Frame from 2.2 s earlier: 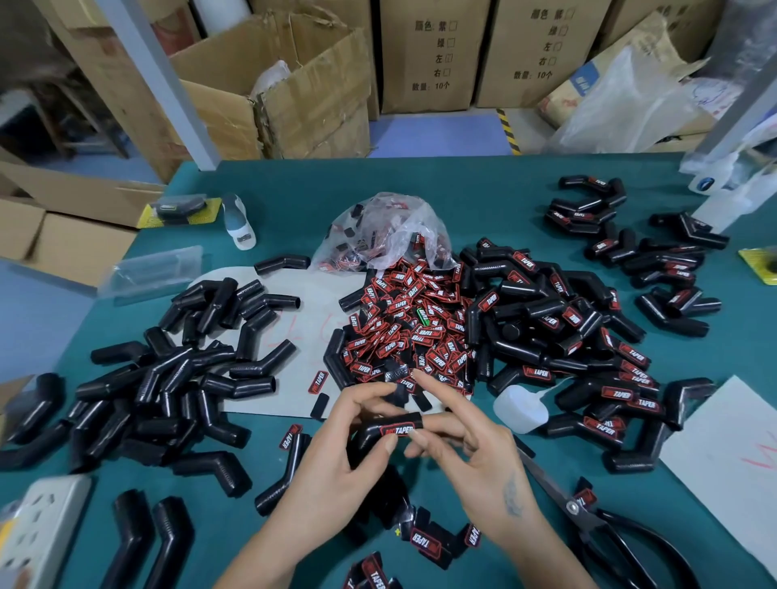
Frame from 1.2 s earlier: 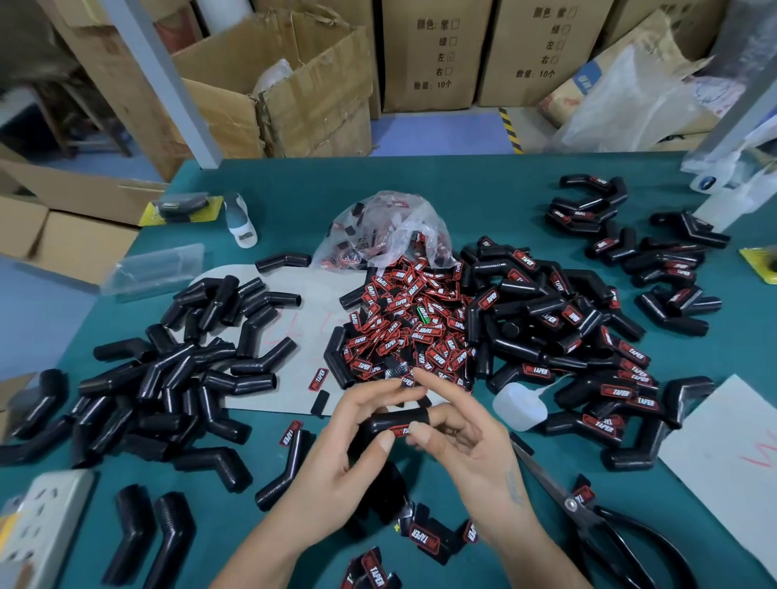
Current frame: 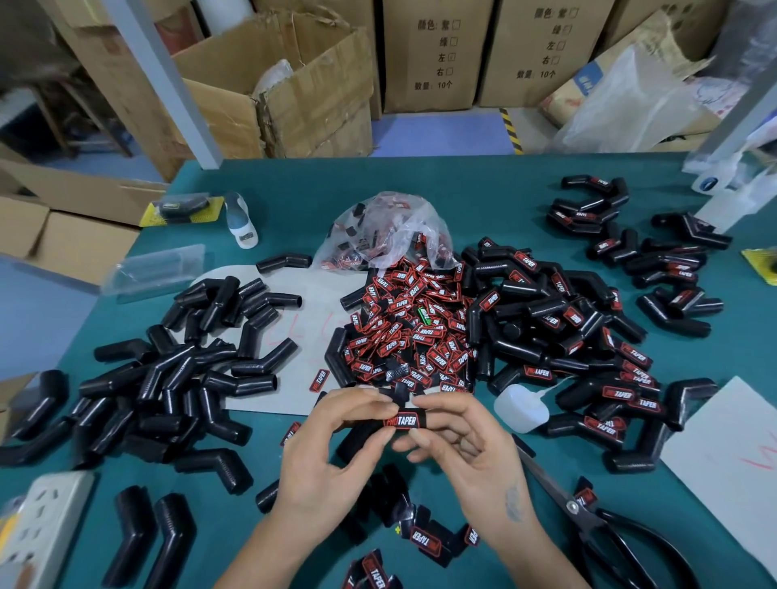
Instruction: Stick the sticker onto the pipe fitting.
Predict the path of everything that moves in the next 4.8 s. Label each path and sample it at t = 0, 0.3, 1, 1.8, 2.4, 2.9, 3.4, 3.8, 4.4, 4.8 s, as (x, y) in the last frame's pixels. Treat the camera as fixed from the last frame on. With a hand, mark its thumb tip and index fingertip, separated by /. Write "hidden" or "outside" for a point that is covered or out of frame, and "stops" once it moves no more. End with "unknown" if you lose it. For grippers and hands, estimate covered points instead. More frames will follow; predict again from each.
black angled pipe fitting with red sticker: (381, 423) (382, 423) (374, 423) (379, 420) (379, 406) (408, 405) (409, 405) (416, 407) (417, 413) (411, 418)
left hand: (390, 429)/(378, 394) (384, 426)/(381, 396) (375, 422)/(362, 377) (381, 427)/(356, 370) (366, 400)/(344, 350) (397, 427)/(379, 394) (398, 430)/(397, 410) (408, 440)/(384, 414) (397, 427)/(411, 411) (392, 425)/(406, 417)
right hand: (417, 425)/(418, 397) (415, 427)/(423, 398) (408, 430)/(417, 398) (411, 422)/(419, 389) (432, 405)/(412, 399) (410, 422)/(404, 398) (412, 420)/(404, 394) (420, 413)/(426, 380) (413, 419)/(426, 405) (406, 430)/(414, 397)

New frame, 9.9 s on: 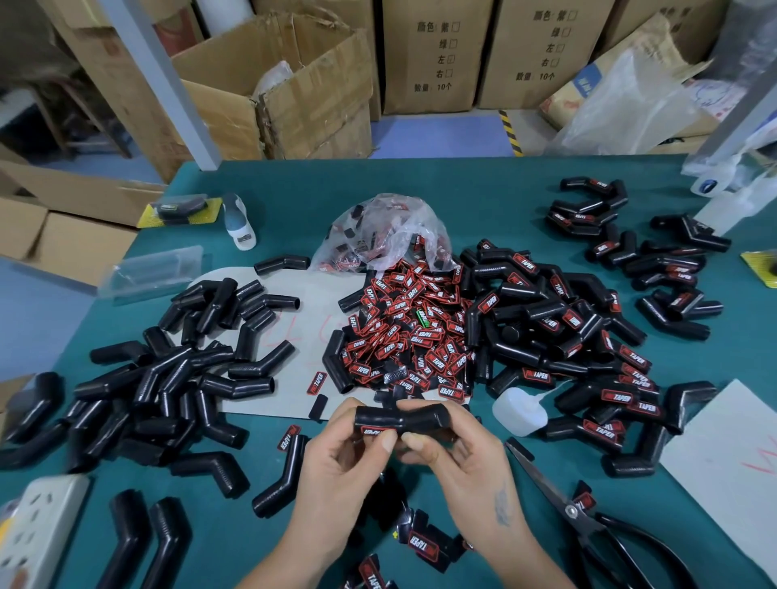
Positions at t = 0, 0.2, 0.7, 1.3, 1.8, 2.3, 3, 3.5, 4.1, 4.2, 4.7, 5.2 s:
left hand: (391, 428)/(400, 409) (390, 432)/(396, 409) (390, 429)/(408, 415) (393, 433)/(404, 415) (397, 437)/(402, 416) (394, 434)/(401, 415) (392, 426)/(404, 420) (380, 420)/(402, 423) (390, 427)/(400, 419) (395, 429)/(404, 418) (367, 414)/(366, 455) (363, 404)/(367, 445)

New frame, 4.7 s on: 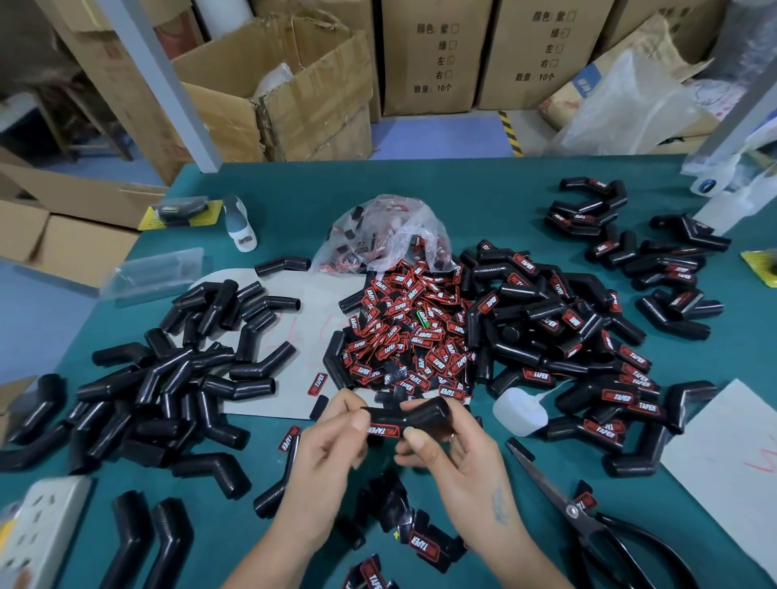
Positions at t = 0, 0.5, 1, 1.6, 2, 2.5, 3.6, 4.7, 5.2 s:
left hand: (367, 414)/(367, 455) (364, 404)/(368, 445) (391, 428)/(413, 426) (383, 426)/(387, 468) (379, 428)/(399, 447) (382, 430)/(406, 441) (392, 434)/(406, 429) (389, 423)/(402, 417) (384, 433)/(401, 419)
right hand: (411, 421)/(405, 405) (419, 423)/(405, 411) (426, 411)/(404, 413) (422, 419)/(407, 406) (418, 422)/(404, 407) (418, 421)/(406, 406) (421, 420)/(414, 413) (420, 423)/(415, 402) (412, 425)/(410, 404)

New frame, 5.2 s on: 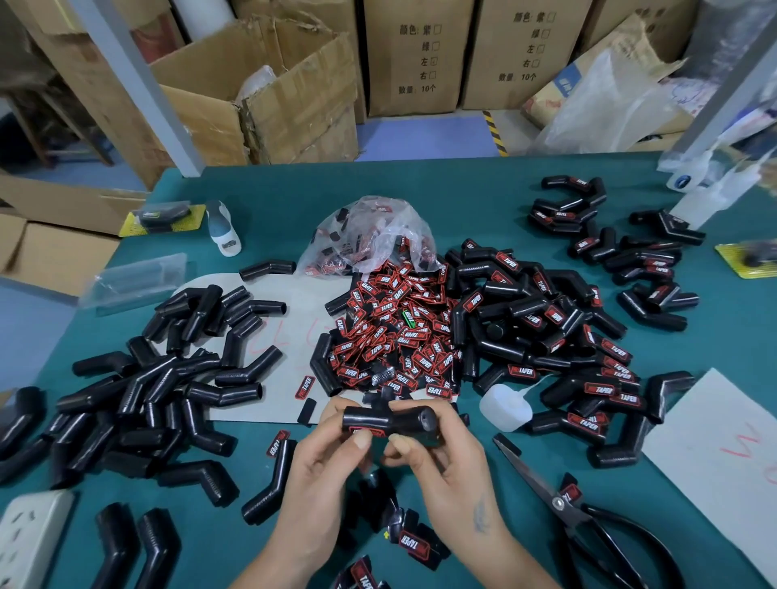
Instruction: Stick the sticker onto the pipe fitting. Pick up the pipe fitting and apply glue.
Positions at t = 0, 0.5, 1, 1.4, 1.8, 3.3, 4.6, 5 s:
black angled pipe fitting with red sticker: (391, 421) (406, 370) hidden hidden hidden hidden hidden hidden
plain black angled pipe fitting: (251, 373) (251, 373) (251, 373) (262, 372) (371, 400) (359, 385) (377, 380) (375, 383)
white glue squeeze bottle: (505, 407) (505, 407) (505, 407) (505, 407) (495, 385) (522, 415) (522, 412) (506, 413)
left hand: (371, 434)/(389, 420) (369, 376)/(373, 374) (411, 313)/(427, 290) (252, 383)/(242, 368) (374, 411)/(383, 373) (338, 398)/(356, 375) (357, 406)/(377, 397) (352, 403)/(369, 395)
right hand: (399, 425)/(396, 404) (400, 417)/(397, 380) (400, 419)/(388, 405) (536, 426)/(568, 402) (483, 396)/(487, 373) (493, 433)/(510, 399) (510, 423)/(504, 403) (501, 434)/(497, 402)

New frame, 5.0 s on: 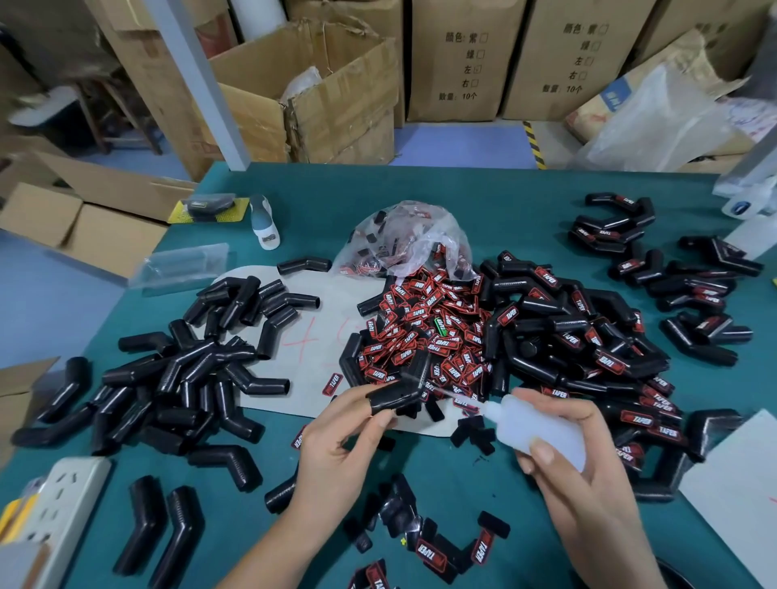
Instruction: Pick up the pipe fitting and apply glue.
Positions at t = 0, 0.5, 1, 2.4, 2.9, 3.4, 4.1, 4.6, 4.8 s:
plain black angled pipe fitting: (407, 387) (400, 380) (390, 373) (395, 374) stops
white glue squeeze bottle: (539, 432) (538, 423) (544, 424) (540, 446) (539, 445) (541, 447) (541, 447) (537, 448) (532, 453)
left hand: (380, 405)/(397, 399) (380, 406)/(398, 397) (377, 402)/(389, 409) (380, 407)/(395, 412) stops
right hand: (532, 453)/(530, 419) (525, 455)/(538, 387) (525, 433)/(560, 410) (521, 462)/(536, 437) (522, 457)/(544, 433) (532, 459)/(539, 432) (527, 451)/(541, 427) (527, 460)/(538, 431) (516, 457)/(533, 435)

